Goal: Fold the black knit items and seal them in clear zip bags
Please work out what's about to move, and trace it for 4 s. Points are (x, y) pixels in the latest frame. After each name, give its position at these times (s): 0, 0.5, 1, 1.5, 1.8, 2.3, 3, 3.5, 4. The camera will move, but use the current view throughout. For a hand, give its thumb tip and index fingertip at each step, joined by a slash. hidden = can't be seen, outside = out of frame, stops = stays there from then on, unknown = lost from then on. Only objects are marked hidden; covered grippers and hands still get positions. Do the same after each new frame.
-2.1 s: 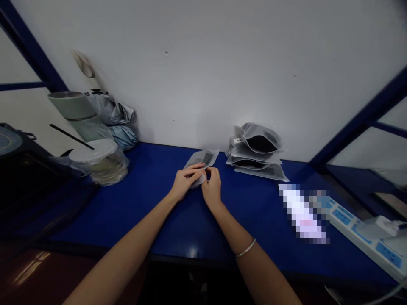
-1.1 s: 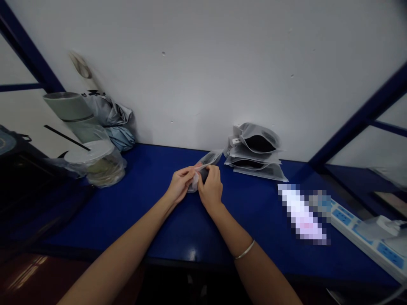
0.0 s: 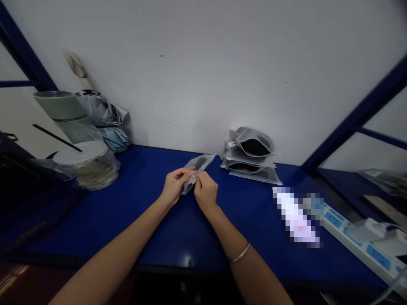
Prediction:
clear zip bag: (198, 167) (193, 169) (189, 167) (184, 170) (185, 171) (189, 165) (196, 162) stops
black knit garment: (198, 166) (193, 167) (193, 168) (194, 174) (195, 175) (199, 178) (196, 196) (193, 186) (192, 185)
left hand: (194, 173)/(193, 175) (183, 167)/(185, 169) (182, 173)/(185, 174) (186, 179)/(189, 180) (197, 188)/(199, 185) (183, 177)/(195, 171) (179, 171)/(181, 161) (184, 174)/(186, 168) (184, 169)/(188, 170)
right hand: (197, 175)/(191, 180) (201, 173)/(198, 176) (197, 177)/(191, 175) (201, 171)/(204, 169) (196, 178)/(200, 175) (205, 173)/(208, 170) (205, 181)/(199, 176) (181, 198)/(191, 175) (196, 175)/(199, 172)

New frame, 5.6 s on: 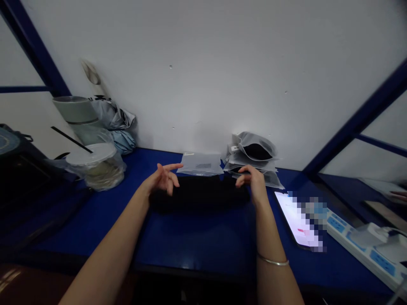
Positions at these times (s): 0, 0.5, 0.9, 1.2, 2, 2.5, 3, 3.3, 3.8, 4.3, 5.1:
black knit garment: (200, 193) (200, 220) stops
clear zip bag: (254, 147) (254, 147) (254, 147) (255, 148) (261, 152) (208, 155) (199, 160) (200, 162) (204, 175) (195, 171) (192, 176)
black knit garment: (256, 152) (256, 152) (256, 152) (256, 153) (264, 157) (207, 161) (198, 165) (201, 166) (204, 179) (190, 172) (191, 178)
left hand: (164, 162)/(183, 166) (202, 194)/(200, 190) (202, 197)/(203, 191) (202, 196)/(203, 191) (202, 194)/(203, 190) (195, 179)/(182, 154) (185, 178)/(192, 159) (183, 180)/(197, 163) (179, 180)/(198, 169) (171, 172)/(178, 165) (195, 180)/(200, 179)
right hand: (246, 166)/(241, 173) (233, 172)/(234, 173) (235, 168)/(248, 155) (238, 167)/(245, 158) (248, 163)/(248, 169) (212, 175)/(209, 181) (206, 178)/(203, 169) (211, 174)/(209, 170) (228, 172)/(222, 163) (219, 171)/(217, 172) (207, 182)/(198, 181)

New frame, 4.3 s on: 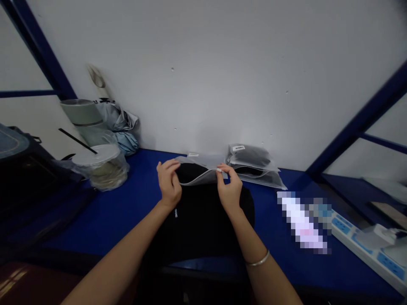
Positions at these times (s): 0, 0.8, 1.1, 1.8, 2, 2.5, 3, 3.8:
clear zip bag: (196, 171) (193, 176) (198, 177) (208, 180) (209, 180) (211, 183) stops
black knit garment: (192, 172) (193, 178) (200, 182) (207, 181) (208, 182) (210, 184) stops
left hand: (173, 172)/(179, 165) (196, 180)/(201, 179) (194, 176)/(198, 176) (186, 170)/(188, 170) (186, 170)/(189, 170) (186, 170)/(186, 173) (189, 172)/(191, 172) (187, 170)/(187, 173)
right hand: (220, 171)/(218, 172) (208, 182)/(200, 181) (214, 179)/(209, 179) (234, 172)/(232, 171) (237, 172)/(235, 170) (240, 169)/(239, 169) (241, 168)/(240, 169) (243, 169)/(243, 169)

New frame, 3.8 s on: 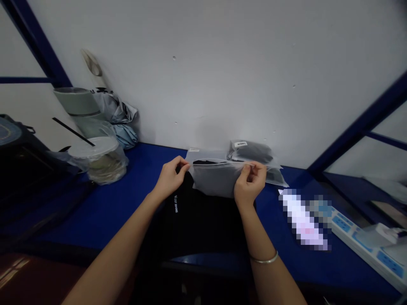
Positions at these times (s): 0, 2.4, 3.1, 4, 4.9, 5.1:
clear zip bag: (217, 178) (205, 154) (208, 158) (200, 158) stops
black knit garment: (215, 180) (196, 187) (201, 191) (213, 173) (199, 177) (215, 172)
left hand: (188, 165)/(188, 168) (187, 143)/(188, 145) (195, 154)/(196, 147) (201, 182)/(203, 159) (189, 162)/(197, 171) (194, 172)/(200, 171)
right hand: (247, 165)/(246, 165) (207, 200)/(197, 199) (212, 198)/(202, 194) (227, 167)/(234, 167) (201, 185)/(212, 163) (222, 165)/(236, 158)

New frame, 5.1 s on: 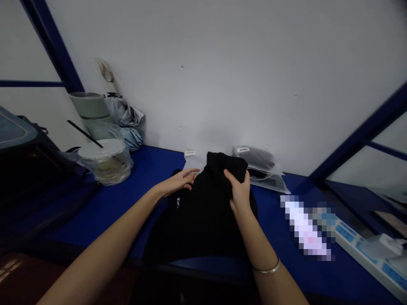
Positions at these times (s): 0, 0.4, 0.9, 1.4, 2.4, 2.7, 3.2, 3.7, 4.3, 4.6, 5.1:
black knit garment: (219, 176) (213, 183) (202, 202) (202, 204) (198, 219) (202, 224) (200, 216) (202, 232) stops
clear zip bag: (257, 158) (257, 158) (257, 158) (257, 158) (257, 158) (257, 158) (257, 158) (252, 159) (222, 173) (223, 174) (224, 176)
black knit garment: (258, 158) (258, 158) (258, 158) (258, 158) (258, 158) (258, 158) (258, 158) (254, 159) (224, 174) stops
left hand: (198, 176)/(204, 175) (191, 188)/(198, 176) (185, 184)/(180, 183) (184, 169)/(180, 169) (187, 189)/(182, 187) (192, 182)/(188, 182) (181, 167)/(183, 167) (205, 188)/(196, 191) (198, 180)/(205, 171) (199, 181)/(206, 174) (201, 183)/(207, 177)
right hand: (226, 170)/(240, 164) (244, 165)/(249, 161) (238, 175)/(237, 175) (246, 178)/(242, 175) (235, 180)/(240, 198) (220, 220)/(221, 212) (218, 190)/(224, 189) (240, 159)/(237, 167) (205, 177)/(205, 185) (202, 178)/(206, 190) (206, 175)/(204, 188)

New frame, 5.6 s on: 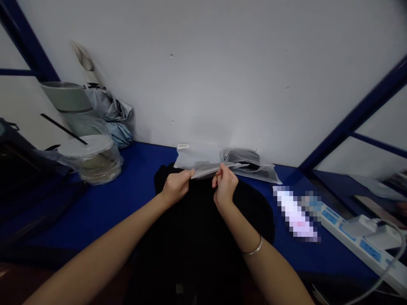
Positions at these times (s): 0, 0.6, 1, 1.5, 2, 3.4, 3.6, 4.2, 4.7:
clear zip bag: (212, 169) (203, 154) (205, 162) (203, 162) (207, 160) (196, 155) stops
black knit garment: (211, 170) (204, 154) (206, 162) (206, 163) (209, 166) (200, 168) (192, 171) (198, 177) (198, 205)
left hand: (187, 175)/(196, 173) (175, 162)/(179, 160) (195, 173)/(188, 162) (200, 176)/(202, 169) (197, 173)/(201, 163) (190, 162)/(197, 169) (191, 163)/(197, 168) (190, 168)/(192, 157) (184, 177)/(188, 170)
right hand: (221, 163)/(218, 176) (231, 160)/(233, 163) (208, 169)/(211, 167) (212, 162)/(209, 173) (216, 165)/(216, 168) (212, 170)/(209, 164) (206, 169)/(210, 160) (209, 166)/(209, 157) (226, 158)/(225, 161)

